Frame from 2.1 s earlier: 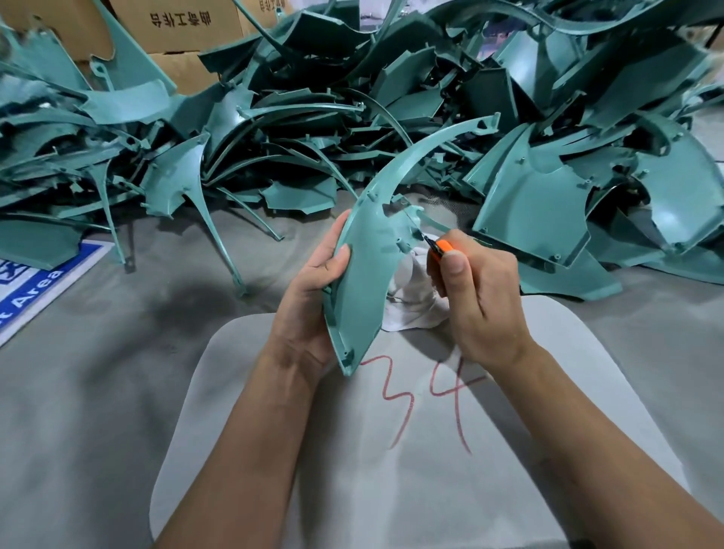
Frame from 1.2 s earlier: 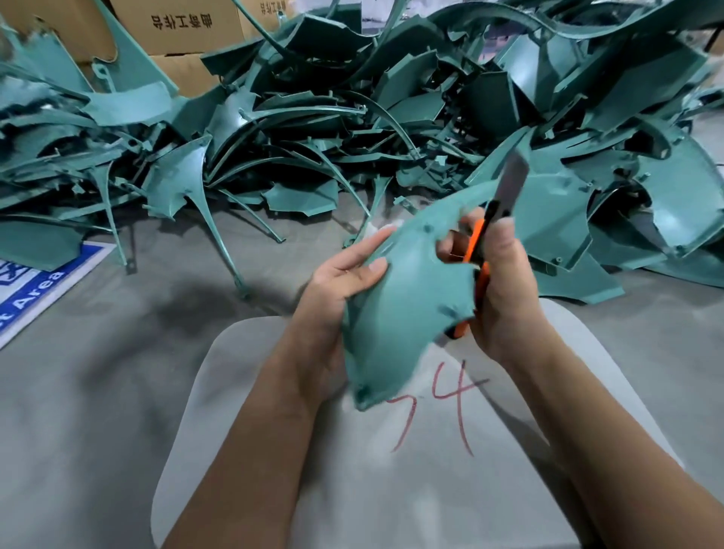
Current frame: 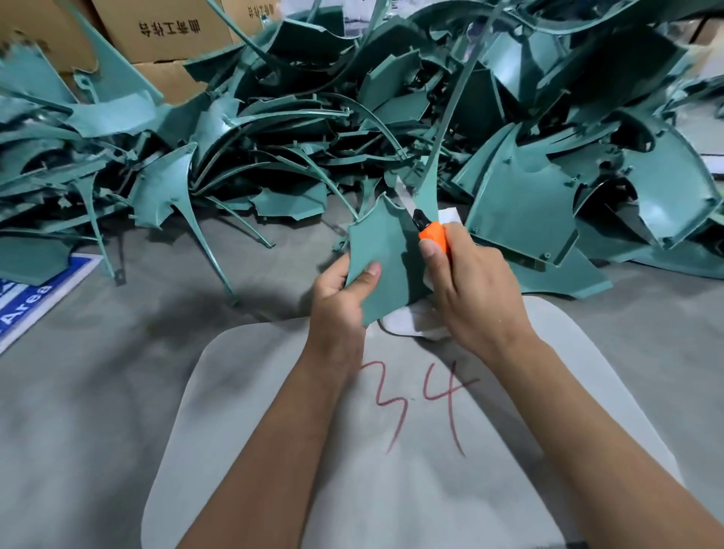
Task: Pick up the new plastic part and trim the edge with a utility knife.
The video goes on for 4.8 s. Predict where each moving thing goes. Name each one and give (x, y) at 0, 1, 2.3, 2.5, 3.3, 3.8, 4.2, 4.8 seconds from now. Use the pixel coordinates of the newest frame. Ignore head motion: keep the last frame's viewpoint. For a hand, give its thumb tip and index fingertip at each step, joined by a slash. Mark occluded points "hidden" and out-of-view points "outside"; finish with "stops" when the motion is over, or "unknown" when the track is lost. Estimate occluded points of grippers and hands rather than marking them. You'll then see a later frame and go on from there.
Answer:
green plastic part: (390, 258) (366, 267) (364, 272) (362, 275) stops
orange utility knife: (433, 237) (446, 245) (470, 236) (501, 220) (471, 236) (524, 211) (476, 233) (535, 210)
left hand: (378, 265)/(388, 246) (336, 269)/(346, 251) (338, 272)/(353, 252) (335, 273)/(351, 255) (332, 274)/(348, 261) stops
right hand: (425, 243)/(442, 258) (431, 248)/(448, 251) (450, 235)/(466, 235) (485, 218)/(503, 219) (456, 234)/(469, 229) (508, 202)/(525, 200) (457, 233)/(478, 220) (516, 201)/(529, 193)

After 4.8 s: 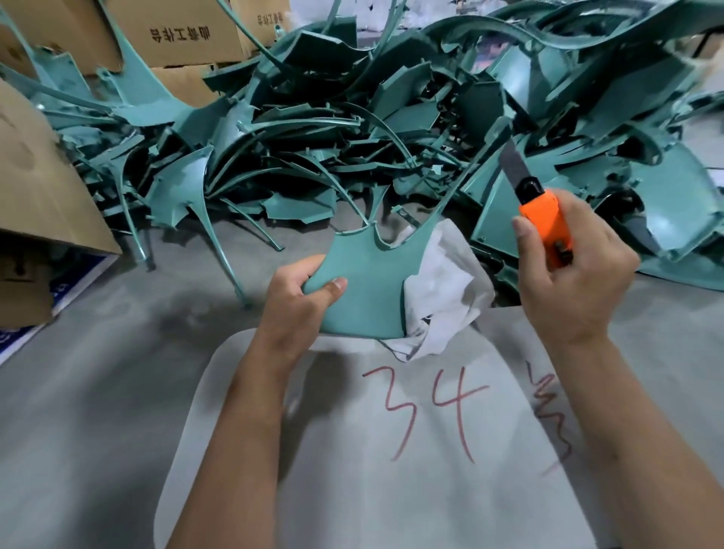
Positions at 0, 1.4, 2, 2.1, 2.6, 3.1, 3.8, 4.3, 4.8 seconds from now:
green plastic part: (369, 281) (377, 279) (378, 280) (377, 280) (375, 278) (374, 277) (364, 261) (318, 222) (342, 224)
orange utility knife: (545, 221) (525, 213) (543, 208) (533, 210) (526, 217) (532, 215) (421, 259) (396, 284) (434, 245)
left hand: (342, 281)/(357, 266) (350, 276)/(357, 273) (348, 276)/(353, 273) (348, 277)/(355, 273) (345, 275)/(354, 271) (344, 278)/(351, 276) (343, 265)/(351, 258) (301, 256)/(304, 241) (346, 265)/(350, 260)
right hand: (527, 211)/(540, 203) (518, 209)/(535, 190) (531, 207)/(552, 184) (523, 211)/(543, 190) (514, 214)/(534, 192) (520, 214)/(541, 189) (419, 261)/(419, 246) (393, 292)/(387, 261) (419, 257)/(428, 222)

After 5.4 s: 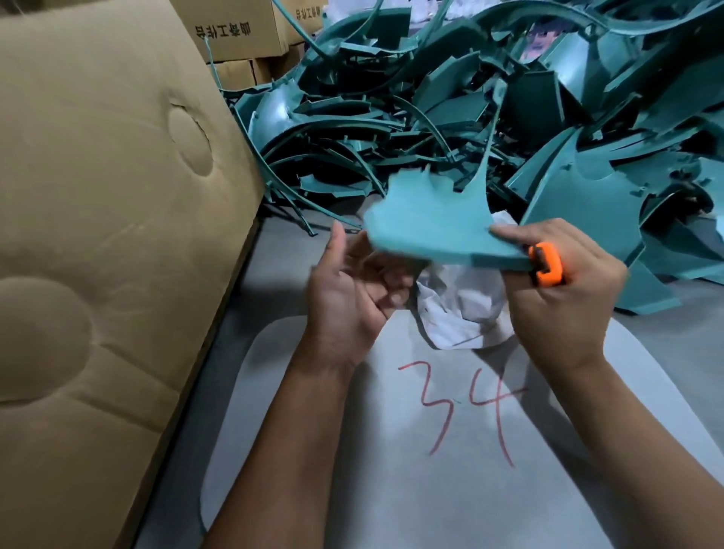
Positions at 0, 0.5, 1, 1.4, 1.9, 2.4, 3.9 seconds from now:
green plastic part: (439, 224) (449, 195) (397, 225) (365, 223) (368, 214) (385, 200) (383, 214)
orange utility knife: (544, 263) (496, 275) (550, 241) (455, 278) (534, 228) (438, 285) (465, 274)
left hand: (346, 226)/(398, 234) (396, 232)/(411, 234) (348, 221)/(345, 214) (336, 241)/(313, 228) (327, 223)/(326, 215) (347, 225)/(359, 220) (340, 233)/(342, 213)
right hand: (508, 237)/(498, 230) (443, 260)/(451, 268) (545, 229)/(533, 250) (430, 283)/(448, 286) (527, 225)/(520, 241) (430, 286)/(440, 285) (454, 278)/(463, 275)

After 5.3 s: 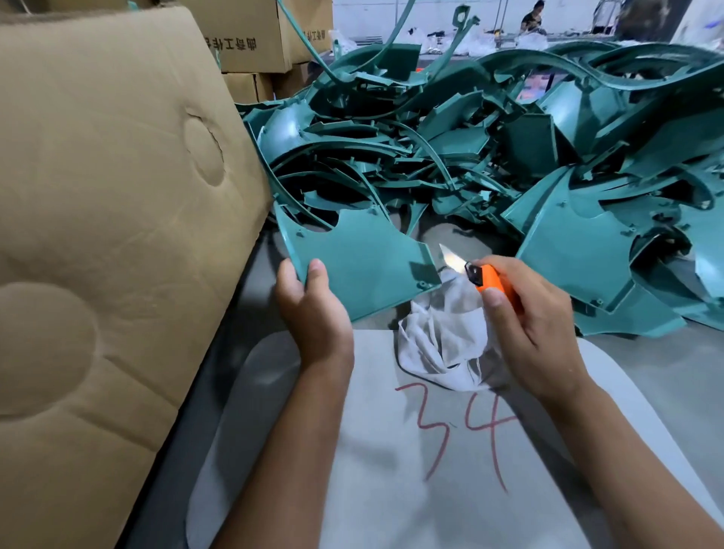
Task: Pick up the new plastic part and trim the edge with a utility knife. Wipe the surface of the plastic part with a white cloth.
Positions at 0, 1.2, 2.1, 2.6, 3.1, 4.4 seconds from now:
green plastic part: (364, 263) (378, 276) (402, 300) (402, 306) (399, 308) (406, 270)
orange utility knife: (491, 281) (490, 317) (494, 295) (516, 297) (524, 276) (618, 342)
white cloth: (447, 332) (447, 332) (447, 332) (447, 332) (447, 332) (483, 301)
left hand: (314, 270)/(321, 261) (320, 250)/(333, 278) (372, 255)/(396, 278) (390, 263)/(411, 287) (389, 269)/(415, 291) (384, 257)/(372, 264)
right hand: (491, 280)/(477, 278) (475, 295)/(492, 319) (497, 276)/(490, 314) (532, 273)/(491, 319) (533, 255)/(517, 307) (462, 279)/(452, 280)

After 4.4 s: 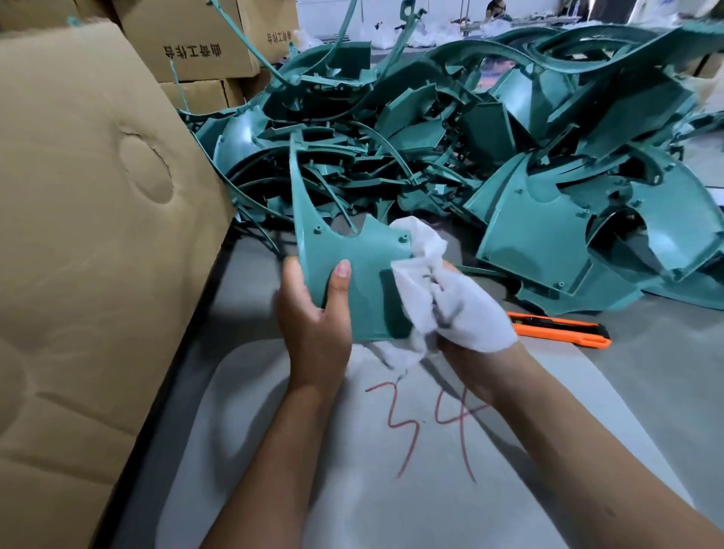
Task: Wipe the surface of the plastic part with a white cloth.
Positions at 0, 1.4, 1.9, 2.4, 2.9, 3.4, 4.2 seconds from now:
green plastic part: (364, 272) (361, 242) (382, 258) (352, 270) (382, 260) (372, 259) (380, 251)
white cloth: (439, 297) (448, 282) (425, 248) (401, 266) (468, 237) (418, 312) (455, 274)
left hand: (341, 261)/(330, 269) (319, 255)/(310, 243) (350, 245)/(356, 253) (360, 273)/(368, 254) (344, 268)/(343, 246) (353, 256)/(324, 249) (397, 276)/(385, 266)
right hand: (421, 276)/(409, 278) (417, 286)/(422, 270) (439, 261)/(438, 254) (437, 267)/(426, 253) (491, 276)/(478, 240) (404, 307)/(399, 310) (434, 297)/(434, 271)

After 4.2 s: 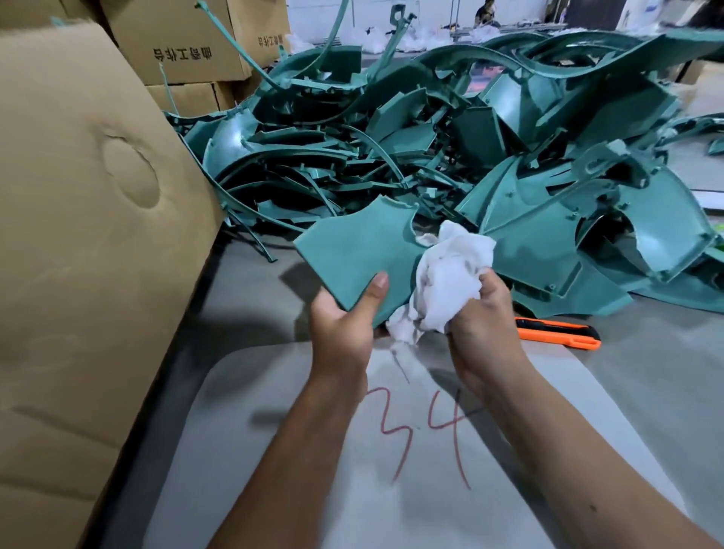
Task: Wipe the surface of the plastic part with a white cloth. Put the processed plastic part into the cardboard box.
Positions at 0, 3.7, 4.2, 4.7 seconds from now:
green plastic part: (371, 255) outside outside outside
white cloth: (446, 277) (347, 307) stops
left hand: (388, 280)/(375, 269) outside unknown
right hand: (425, 301)/(425, 274) outside unknown

